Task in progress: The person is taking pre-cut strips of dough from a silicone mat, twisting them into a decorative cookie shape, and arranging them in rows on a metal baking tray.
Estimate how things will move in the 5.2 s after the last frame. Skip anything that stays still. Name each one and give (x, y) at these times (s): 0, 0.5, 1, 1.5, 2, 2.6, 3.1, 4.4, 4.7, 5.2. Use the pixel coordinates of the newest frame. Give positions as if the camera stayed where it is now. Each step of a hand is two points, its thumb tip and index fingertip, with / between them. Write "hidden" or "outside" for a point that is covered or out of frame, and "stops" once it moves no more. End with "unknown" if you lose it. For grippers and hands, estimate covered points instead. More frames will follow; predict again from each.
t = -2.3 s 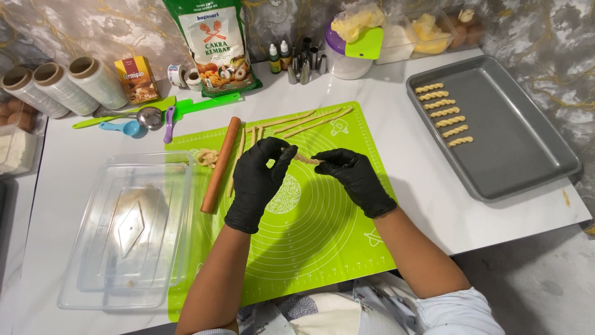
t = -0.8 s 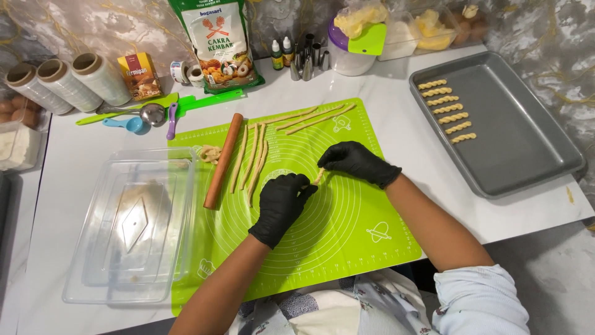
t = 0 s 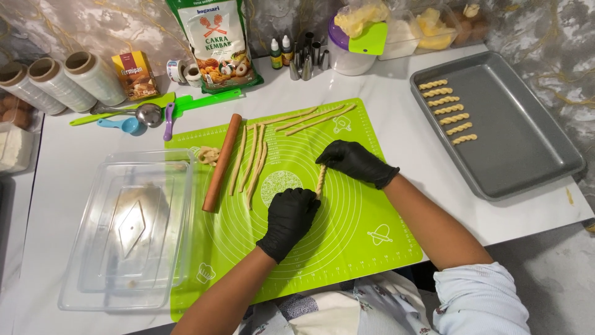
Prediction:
green plastic dough scraper: (369, 39) (369, 39) (367, 38) (355, 92) (316, 190) (312, 196) (382, 89) (366, 37) stops
left hand: (316, 204)/(311, 201) (314, 206)/(318, 198) (304, 210)/(316, 198) (317, 218)/(318, 201) (327, 219)/(321, 197) (326, 225)/(324, 204) (322, 219)/(313, 212) (307, 211)/(300, 205) (305, 207)/(300, 202) (304, 207)/(300, 201)
right hand: (324, 164)/(318, 160) (357, 86)/(359, 81) (367, 45)/(369, 48) (374, 102)/(372, 101) (337, 192)/(331, 180) (339, 201)/(329, 191) (394, 107)/(395, 96) (313, 168)/(314, 159) (310, 170)/(312, 164) (305, 168)/(306, 164)

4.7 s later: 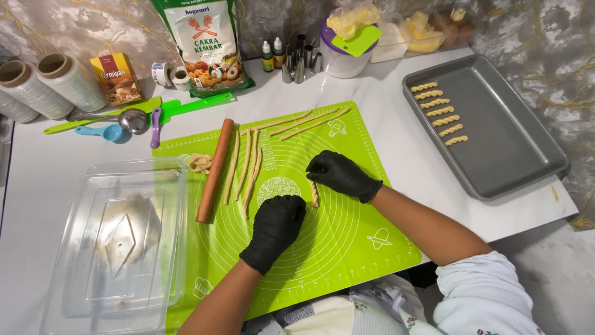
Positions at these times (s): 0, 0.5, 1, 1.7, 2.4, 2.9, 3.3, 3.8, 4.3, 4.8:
twisted dough strip: (314, 193) (314, 192) (402, 158) (471, 146) (467, 150) stops
left hand: (302, 214)/(298, 209) (301, 214)/(297, 208) (301, 215)/(300, 211) (303, 209)/(301, 212) (304, 210)/(301, 212) (304, 212)/(304, 208) (260, 179)/(258, 177) (201, 143)/(204, 143) (203, 137)/(199, 146) (257, 206)/(239, 186)
right hand: (307, 176)/(308, 169) (303, 175)/(303, 170) (405, 142)/(399, 131) (482, 133)/(473, 131) (476, 144)/(473, 136) (458, 135)/(459, 128) (357, 172)/(352, 163) stops

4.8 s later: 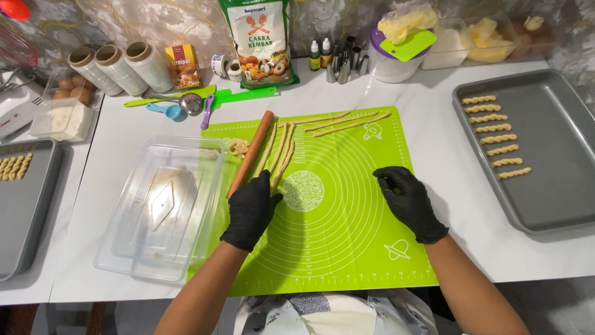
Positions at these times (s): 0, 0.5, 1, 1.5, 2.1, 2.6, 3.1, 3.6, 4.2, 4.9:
dough strip: (283, 167) (282, 170) (318, 185) (346, 197) (338, 205) (340, 200) (336, 208) (336, 199) (326, 203) (318, 204)
left hand: (281, 197)/(267, 175) (269, 159)/(273, 132) (318, 145)/(329, 116) (319, 194)/(329, 177) (324, 213)/(327, 185) (342, 251)/(329, 213) (340, 260)/(332, 220) (337, 251)/(320, 209) (341, 270)/(325, 226) (341, 287)/(331, 240)
right hand: (381, 182)/(377, 172) (380, 182)/(379, 174) (344, 201)/(358, 156) (374, 195)/(368, 184) (364, 221)/(364, 193) (355, 215)/(357, 184) (340, 194)/(334, 165) (362, 206)/(356, 177) (332, 188)/(320, 163) (325, 183)/(313, 161)

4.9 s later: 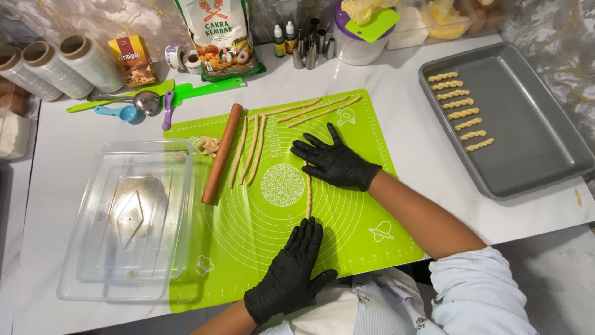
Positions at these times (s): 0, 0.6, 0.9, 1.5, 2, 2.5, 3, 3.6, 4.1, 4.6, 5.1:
dough strip: (310, 194) (301, 176) (301, 175) (308, 185) (303, 187) (306, 188) (305, 185) (328, 162) (325, 159) (333, 154) (321, 151)
left hand: (335, 272)/(320, 227) (266, 183)/(268, 149) (314, 150)/(329, 128) (295, 168)/(308, 148) (281, 175)/(288, 155) (275, 156)/(285, 151) (283, 151)/(289, 149) (320, 152)/(333, 130) (324, 151)/(334, 96) (335, 146)/(346, 132) (314, 145)/(319, 135)
right hand: (306, 170)/(292, 148) (301, 218)/(283, 198) (274, 246)/(254, 217) (331, 254)/(307, 225) (339, 246)/(319, 226) (322, 234)/(329, 225) (338, 203)/(330, 189) (338, 155)/(338, 132) (337, 147)/(343, 114) (341, 135)/(317, 146) (333, 156)/(329, 144)

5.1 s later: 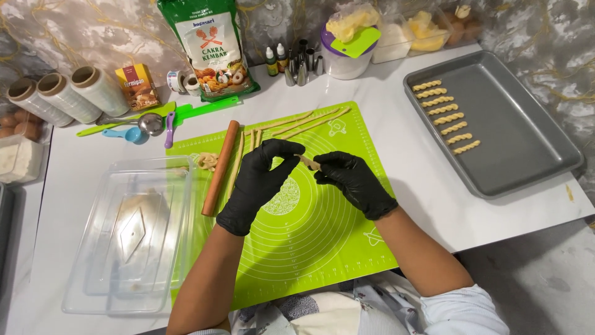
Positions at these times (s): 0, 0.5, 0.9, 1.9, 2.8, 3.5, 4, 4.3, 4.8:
dough strip: (309, 163) (306, 170) (301, 171) (300, 175) (308, 180) (302, 176) (300, 177) (301, 180) (296, 178)
left hand: (300, 157)/(304, 148) (292, 173)/(293, 163) (288, 177)/(289, 169) (290, 181)/(292, 174) (306, 198)/(309, 196) (313, 202)/(314, 200) (311, 207)/(310, 200) (316, 214)/(316, 206) (285, 187)/(285, 184)
right hand: (321, 167)/(318, 157) (311, 173)/(312, 157) (311, 174)/(310, 163) (311, 170)/(309, 166) (313, 168)/(309, 163) (307, 163)/(300, 156) (315, 158)/(310, 153) (320, 153)/(314, 149) (347, 93)/(346, 88)

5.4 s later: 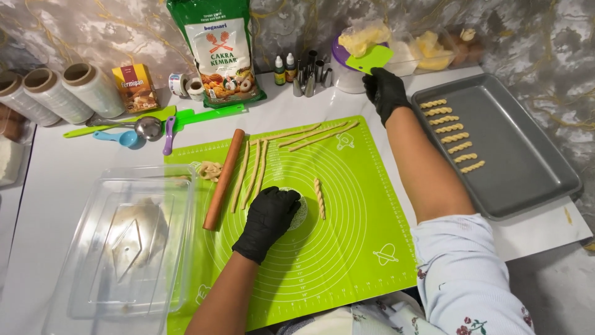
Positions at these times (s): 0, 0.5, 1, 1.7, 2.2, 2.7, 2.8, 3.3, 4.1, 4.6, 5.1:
green plastic dough scraper: (370, 59) (356, 135) (331, 205) (326, 207) (324, 207) (321, 209) (320, 208) (322, 209) (387, 68) (364, 59) (364, 59)
left hand: (295, 205)/(295, 201) (292, 193)/(294, 181) (308, 202)/(310, 184) (307, 209)/(308, 198) (307, 210)/(308, 199) (305, 211)/(302, 207) (304, 211)/(300, 208) (303, 212)/(300, 205) (316, 221)/(309, 206) (317, 217)/(309, 209) (306, 209)/(302, 206)
right hand: (371, 67)/(372, 70) (374, 145)/(381, 128) (350, 194)/(339, 185) (352, 203)/(335, 191) (352, 204)/(334, 192) (349, 206)/(331, 197) (348, 204)/(330, 197) (345, 201)/(333, 196) (401, 72)/(405, 67) (370, 78)/(381, 73) (317, 177)/(312, 166)

